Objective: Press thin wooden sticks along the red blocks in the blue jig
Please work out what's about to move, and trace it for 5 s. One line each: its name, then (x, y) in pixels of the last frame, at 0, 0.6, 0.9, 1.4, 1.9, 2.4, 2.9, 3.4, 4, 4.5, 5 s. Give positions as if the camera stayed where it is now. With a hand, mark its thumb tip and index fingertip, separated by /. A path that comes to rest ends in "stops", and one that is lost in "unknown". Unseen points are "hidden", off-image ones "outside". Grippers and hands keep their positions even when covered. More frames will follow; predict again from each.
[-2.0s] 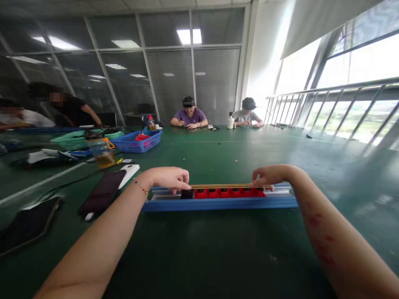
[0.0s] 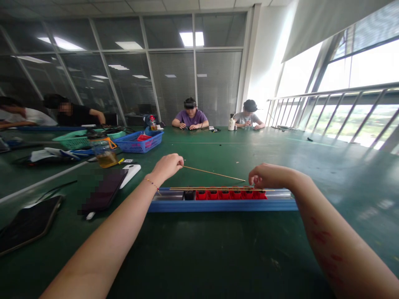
thin wooden stick: (211, 173) (216, 180) (216, 180) (216, 180) (216, 180) (216, 180) (216, 180) (216, 180) (214, 182) (214, 158) (221, 173)
thin wooden stick: (220, 188) (217, 184) (226, 178) (217, 180) (216, 181) (216, 180) (216, 180) (216, 180) (214, 182) (214, 158) (221, 173)
thin wooden stick: (219, 189) (219, 189) (219, 189) (219, 189) (219, 189) (221, 183) (215, 179) (214, 182) (214, 183) (214, 158) (220, 174)
left hand: (182, 167)/(182, 167) (187, 180)/(188, 181) (186, 180)/(188, 181) (188, 179)/(187, 180) (188, 191)/(188, 187) (185, 177)/(186, 180) (181, 175)/(181, 176) (187, 181)/(188, 181) (182, 183)/(187, 182) (185, 160)/(187, 159) (188, 175)/(185, 180)
right hand: (259, 186)/(251, 187) (259, 179)/(258, 182) (273, 171)/(272, 172) (249, 178)/(245, 178) (240, 181)/(235, 184) (242, 177)/(240, 178) (247, 176)/(242, 173) (238, 186)/(231, 179) (238, 186)/(234, 184) (244, 163)/(237, 162) (257, 177)/(259, 183)

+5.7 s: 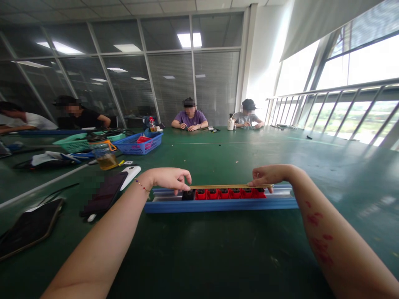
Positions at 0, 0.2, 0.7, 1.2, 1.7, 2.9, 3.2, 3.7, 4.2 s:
thin wooden stick: (221, 186) (221, 187) (221, 187) (220, 186) (216, 173) (211, 180) stops
thin wooden stick: (221, 187) (221, 187) (220, 188) (220, 188) (218, 188) (224, 178) (225, 179) (213, 182) (213, 182)
left hand: (189, 190)/(191, 185) (191, 191)/(191, 188) (190, 188)/(189, 188) (192, 186)/(191, 188) (189, 165)/(188, 167) (187, 182)/(188, 182) (187, 182)/(189, 183) (193, 181)/(192, 181) (193, 189)/(193, 192)
right hand: (252, 185)/(256, 185) (250, 187)/(255, 187) (249, 188)/(246, 182) (247, 190)/(245, 188) (249, 189)/(248, 189) (268, 170)/(267, 169) (269, 172)/(264, 171) (238, 181)/(232, 185) (235, 184)/(229, 183)

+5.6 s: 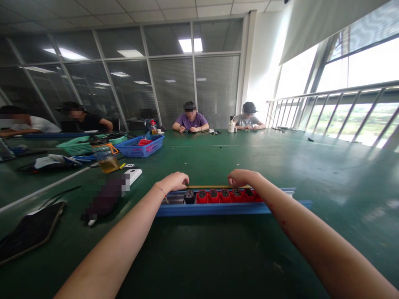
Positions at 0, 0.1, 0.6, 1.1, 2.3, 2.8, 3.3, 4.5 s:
thin wooden stick: (212, 186) (212, 186) (210, 176) (218, 158) (222, 186) (222, 190) stops
thin wooden stick: (212, 186) (212, 186) (210, 176) (218, 158) (222, 187) (222, 191) stops
thin wooden stick: (212, 187) (212, 187) (210, 176) (218, 158) (221, 188) (222, 191) stops
left hand: (185, 187)/(188, 185) (183, 187)/(188, 187) (185, 180)/(187, 180) (191, 162)/(191, 160) (191, 189)/(188, 190) (191, 193)/(188, 192) (191, 192)/(184, 191) (190, 190)/(191, 191)
right hand: (236, 187)/(232, 187) (237, 187)/(232, 187) (236, 178)/(234, 178) (248, 158)/(242, 155) (261, 194)/(260, 188) (260, 197)/(260, 191) (260, 197)/(259, 190) (250, 191)/(247, 191)

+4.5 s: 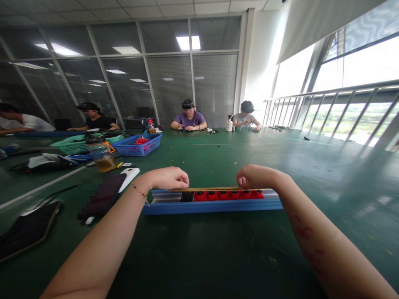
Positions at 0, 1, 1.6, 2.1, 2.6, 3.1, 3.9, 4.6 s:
thin wooden stick: (219, 189) (209, 174) (207, 176) (208, 181) stops
thin wooden stick: (219, 189) (219, 189) (214, 189) (208, 186) (222, 180) (210, 181) stops
thin wooden stick: (219, 190) (219, 190) (219, 190) (219, 190) (219, 190) (219, 190) (215, 192) (218, 175)
left hand: (186, 188)/(187, 189) (180, 165)/(179, 165) (181, 176)/(180, 176) (181, 181)/(182, 182) (181, 182)/(183, 183) (188, 184)/(185, 184) (183, 183)/(186, 184) (183, 183)/(185, 183)
right hand: (244, 188)/(242, 189) (247, 187)/(245, 187) (249, 186)/(240, 188) (245, 181)/(244, 184) (262, 171)/(258, 172) (239, 182)/(231, 184) (243, 194)/(238, 190) (257, 172)/(255, 174)

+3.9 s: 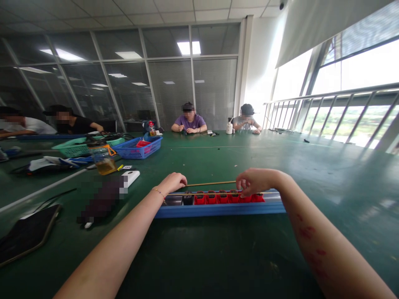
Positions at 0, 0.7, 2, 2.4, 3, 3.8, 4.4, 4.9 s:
thin wooden stick: (212, 184) (212, 184) (209, 183) (210, 168) (217, 168) (219, 185) (220, 191) (220, 191)
thin wooden stick: (213, 184) (213, 184) (209, 183) (211, 168) (218, 168) (220, 186) (220, 191) (220, 191)
thin wooden stick: (216, 194) (219, 178) (209, 183) (211, 168) (219, 168) (220, 187) (220, 192) (220, 193)
left hand: (185, 185)/(187, 186) (184, 185)/(187, 186) (179, 186)/(184, 186) (184, 172)/(187, 174) (185, 169)/(186, 173) (188, 189)/(185, 192) (191, 194)/(187, 191) (188, 192)/(186, 189)
right hand: (245, 197)/(240, 192) (258, 175)/(257, 176) (235, 183)/(230, 181) (240, 168)/(234, 169) unknown

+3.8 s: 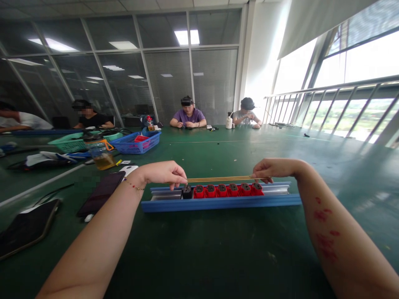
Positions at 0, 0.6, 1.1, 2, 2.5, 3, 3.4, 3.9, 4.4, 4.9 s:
thin wooden stick: (219, 179) (220, 184) (220, 184) (213, 177) (202, 163) (209, 173) (210, 176) stops
thin wooden stick: (219, 179) (220, 185) (220, 185) (215, 186) (215, 186) (213, 185) (213, 180) (215, 175) (210, 177) (210, 179)
left hand: (187, 183)/(184, 186) (190, 188)/(187, 185) (187, 186)/(185, 183) (188, 174)/(187, 176) (173, 160)/(174, 160) (180, 174)/(183, 175) (180, 178)/(182, 179) (183, 176)/(183, 178) (185, 179)/(186, 180) (184, 179)/(186, 181)
right hand: (255, 178)/(259, 184) (253, 184)/(257, 184) (252, 184)/(254, 184) (250, 183)/(247, 186) (253, 182)/(245, 184) (254, 183)/(247, 185) (259, 171)/(252, 175) (256, 170)/(251, 172) (234, 175)/(230, 174) (235, 179)/(229, 179)

